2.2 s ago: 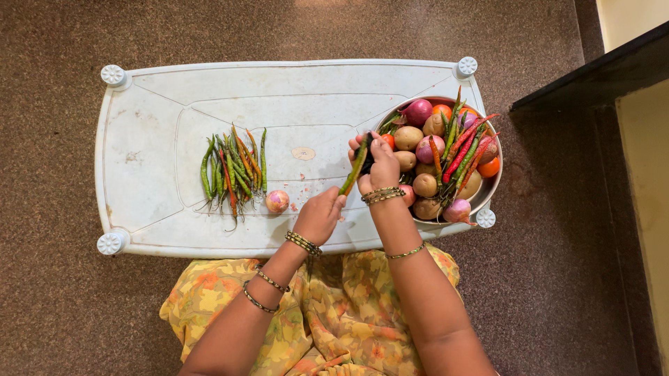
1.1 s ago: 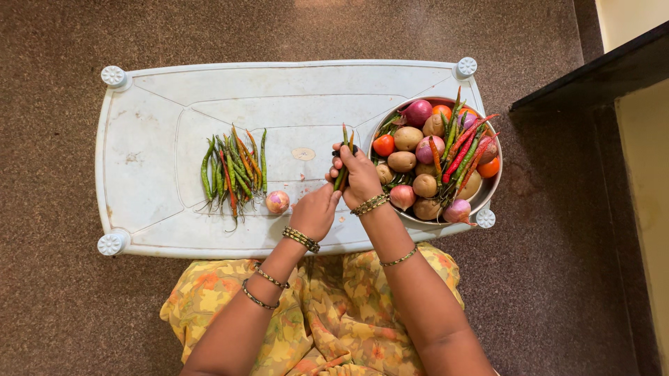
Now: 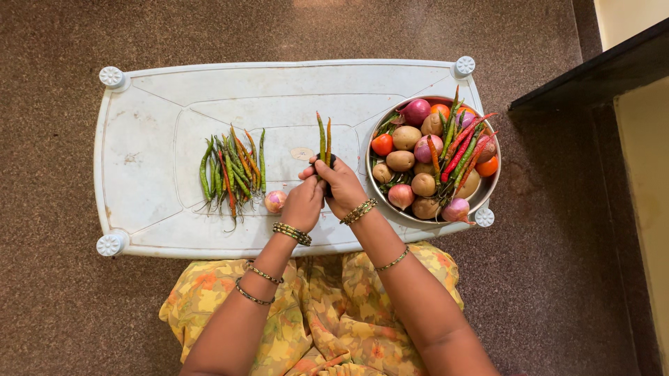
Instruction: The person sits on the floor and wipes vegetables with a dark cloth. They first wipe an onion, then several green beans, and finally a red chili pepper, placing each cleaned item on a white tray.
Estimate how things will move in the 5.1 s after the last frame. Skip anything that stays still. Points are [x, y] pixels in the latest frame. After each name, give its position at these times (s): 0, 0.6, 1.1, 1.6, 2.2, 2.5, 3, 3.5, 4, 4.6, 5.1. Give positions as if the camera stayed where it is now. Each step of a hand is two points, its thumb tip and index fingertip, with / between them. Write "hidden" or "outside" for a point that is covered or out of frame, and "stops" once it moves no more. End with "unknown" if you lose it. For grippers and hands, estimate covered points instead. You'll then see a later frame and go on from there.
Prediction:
dark cloth: [324, 166] [338, 157] [364, 142] [349, 160] [323, 162] [326, 160] [335, 154] [360, 142] [364, 155] [331, 164] [347, 149]
green and orange chili pair: [324, 143] [338, 157] [352, 177] [336, 157] [317, 142] [319, 143] [331, 146] [352, 187] [351, 169] [341, 150] [347, 174]
left hand: [321, 181]/[320, 189] [333, 188]/[326, 196] [342, 198]/[332, 204] [329, 186]/[325, 197] [321, 186]/[320, 188] [325, 193]/[322, 190] [331, 195]/[328, 196] [348, 205]/[339, 208] [339, 196]/[332, 199] [323, 183]/[326, 193] [337, 188]/[338, 202]
right hand: [318, 161]/[314, 161] [337, 148]/[330, 151] [363, 136]/[356, 139] [367, 137]/[343, 141] [318, 165]/[313, 160] [320, 166]/[317, 152] [329, 159]/[329, 145] [355, 143]/[352, 132] [379, 133]/[359, 134] [333, 152]/[323, 154] [357, 135]/[347, 140]

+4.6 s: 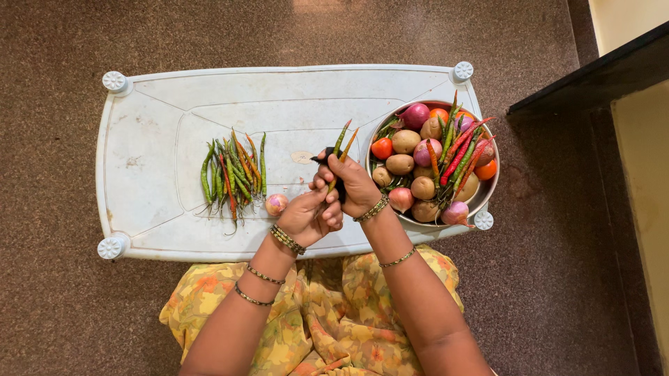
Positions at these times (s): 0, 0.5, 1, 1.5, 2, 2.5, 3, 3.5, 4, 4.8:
dark cloth: [330, 167] [346, 152] [369, 145] [324, 157] [327, 158] [341, 150] [361, 140] [337, 170] [339, 150] [354, 148]
green and orange chili pair: [341, 153] [346, 176] [356, 176] [313, 141] [320, 143] [338, 152] [352, 186] [329, 155] [342, 169] [254, 133]
left hand: [323, 185]/[326, 196] [336, 191]/[338, 205] [341, 202]/[338, 215] [317, 182]/[320, 190] [323, 189]/[324, 189] [338, 195]/[332, 199] [347, 204]/[336, 208] [326, 185]/[331, 198] [333, 190]/[329, 204] [263, 148]/[259, 161]
right hand: [333, 155]/[322, 157] [357, 138]/[346, 143] [379, 135]/[368, 137] [320, 165]/[310, 166] [320, 167]/[318, 167] [335, 156]/[332, 157] [359, 142]/[352, 141] [347, 143]/[326, 154] [347, 143]/[344, 152] [354, 148]/[351, 142]

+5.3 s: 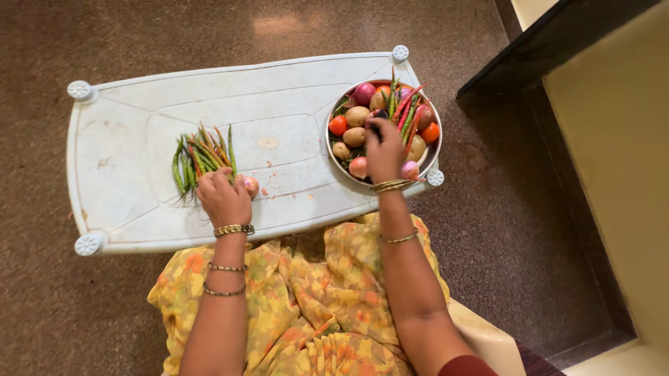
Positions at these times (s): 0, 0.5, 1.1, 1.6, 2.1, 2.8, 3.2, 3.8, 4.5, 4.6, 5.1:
dark cloth: [378, 118] [426, 133] [429, 140] [435, 143] [445, 139] [402, 138] [322, 167] [330, 192] stops
red and green chili pair: [408, 118] [408, 118] [425, 123] [429, 120] [445, 116] [396, 115] [305, 143] [304, 151] [305, 155] [306, 155] [311, 155]
left hand: [241, 177]/[229, 172] [298, 193]/[289, 182] [310, 192]/[301, 180] [316, 192]/[308, 180] [317, 193]/[311, 182] [313, 186]/[313, 181] [306, 180]/[316, 175] [304, 179]/[311, 174] [308, 181]/[313, 177] [307, 182]/[311, 174] [309, 184]/[317, 181]
right hand: [369, 131]/[371, 121] [403, 132]/[423, 132] [413, 140]/[433, 137] [425, 141]/[438, 139] [436, 132]/[453, 123] [386, 141]/[389, 129] [306, 165]/[306, 164] [312, 168]/[309, 167] [314, 167]/[310, 164] [312, 167]/[308, 164] [315, 164]/[313, 161]

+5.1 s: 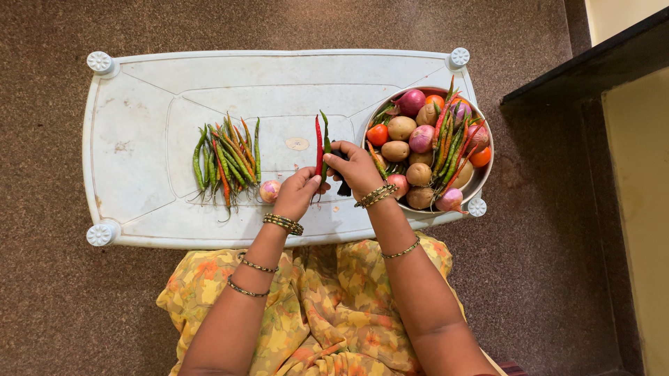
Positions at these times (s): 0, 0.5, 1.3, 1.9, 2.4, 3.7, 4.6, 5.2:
dark cloth: [342, 182] [335, 167] [313, 162] [332, 148] [352, 136] [308, 162] [348, 143] [333, 146]
red and green chili pair: [322, 147] [316, 149] [312, 143] [335, 155] [340, 163] [310, 138] [339, 175] [331, 168]
left hand: [318, 177]/[325, 174] [318, 178]/[322, 181] [314, 184]/[314, 180] [333, 190]/[326, 191] [335, 189]/[328, 195] [307, 177]/[305, 179] [335, 197]/[328, 198] [329, 189]/[321, 194]
right hand: [326, 156]/[324, 153] [322, 156]/[319, 151] [309, 165]/[305, 165] [329, 149]/[328, 151] [359, 132]/[349, 133] [303, 166]/[299, 164] [343, 140]/[341, 143] [335, 141]/[332, 149]

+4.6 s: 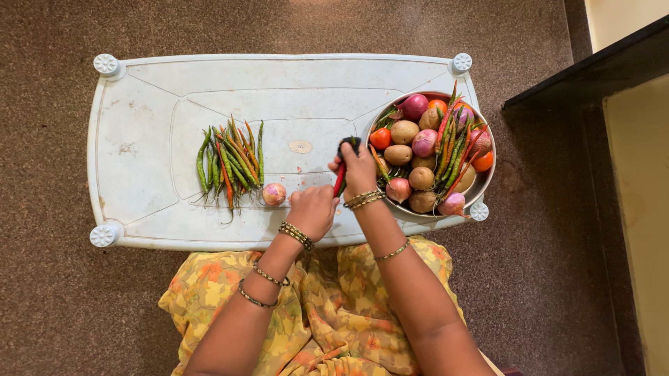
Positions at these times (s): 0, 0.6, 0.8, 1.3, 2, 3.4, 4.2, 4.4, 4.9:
dark cloth: [349, 146] [334, 148] [311, 165] [318, 163] [348, 144] [330, 153] [315, 160] [306, 165] [327, 160]
red and green chili pair: [341, 178] [332, 170] [312, 142] [320, 145] [339, 177] [330, 157] [316, 146] [307, 144] [332, 146]
left hand: [336, 200]/[329, 200] [330, 192]/[323, 196] [311, 181]/[309, 181] [318, 187]/[316, 187] [337, 198]/[328, 200] [326, 186]/[327, 191] [315, 188]/[315, 191] [304, 180]/[305, 181] [324, 191]/[322, 190]
right hand: [345, 143]/[343, 145] [337, 144]/[333, 151] [311, 161]/[307, 166] [312, 165]/[312, 162] [344, 142]/[340, 144] [326, 151]/[324, 152] [317, 157]/[311, 162] [305, 171]/[300, 170] [322, 158]/[321, 158]

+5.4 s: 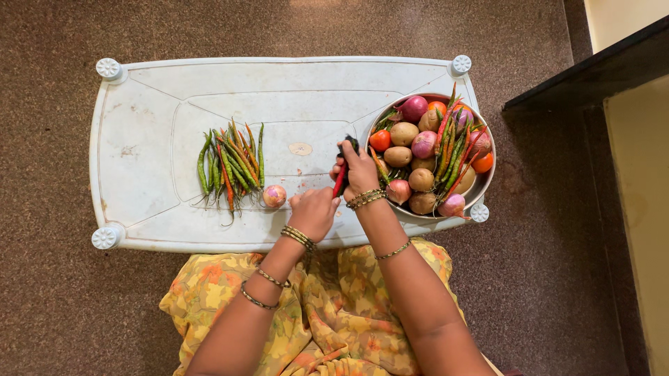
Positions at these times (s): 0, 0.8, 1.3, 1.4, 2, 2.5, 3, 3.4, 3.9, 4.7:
dark cloth: [349, 146] [316, 165] [337, 151] [344, 148] [319, 163] [312, 163] [336, 152] [355, 145] [311, 165] [354, 147]
red and green chili pair: [341, 178] [322, 148] [337, 161] [337, 177] [321, 146] [315, 142] [336, 158] [344, 180] [312, 143] [343, 181]
left hand: [337, 200]/[330, 203] [310, 175]/[313, 184] [321, 184]/[326, 184] [330, 187]/[331, 199] [317, 186]/[317, 187] [312, 184]/[309, 187] [333, 193]/[327, 194] [340, 201]/[333, 201] [307, 182]/[306, 183] [339, 201]/[331, 205]
right hand: [346, 142]/[342, 148] [312, 167]/[307, 180] [329, 147]/[329, 158] [340, 139]/[340, 151] [319, 159]/[314, 167] [311, 165]/[303, 160] [334, 150]/[327, 151] [355, 140]/[347, 146] [308, 169]/[304, 169] [351, 141]/[346, 148]

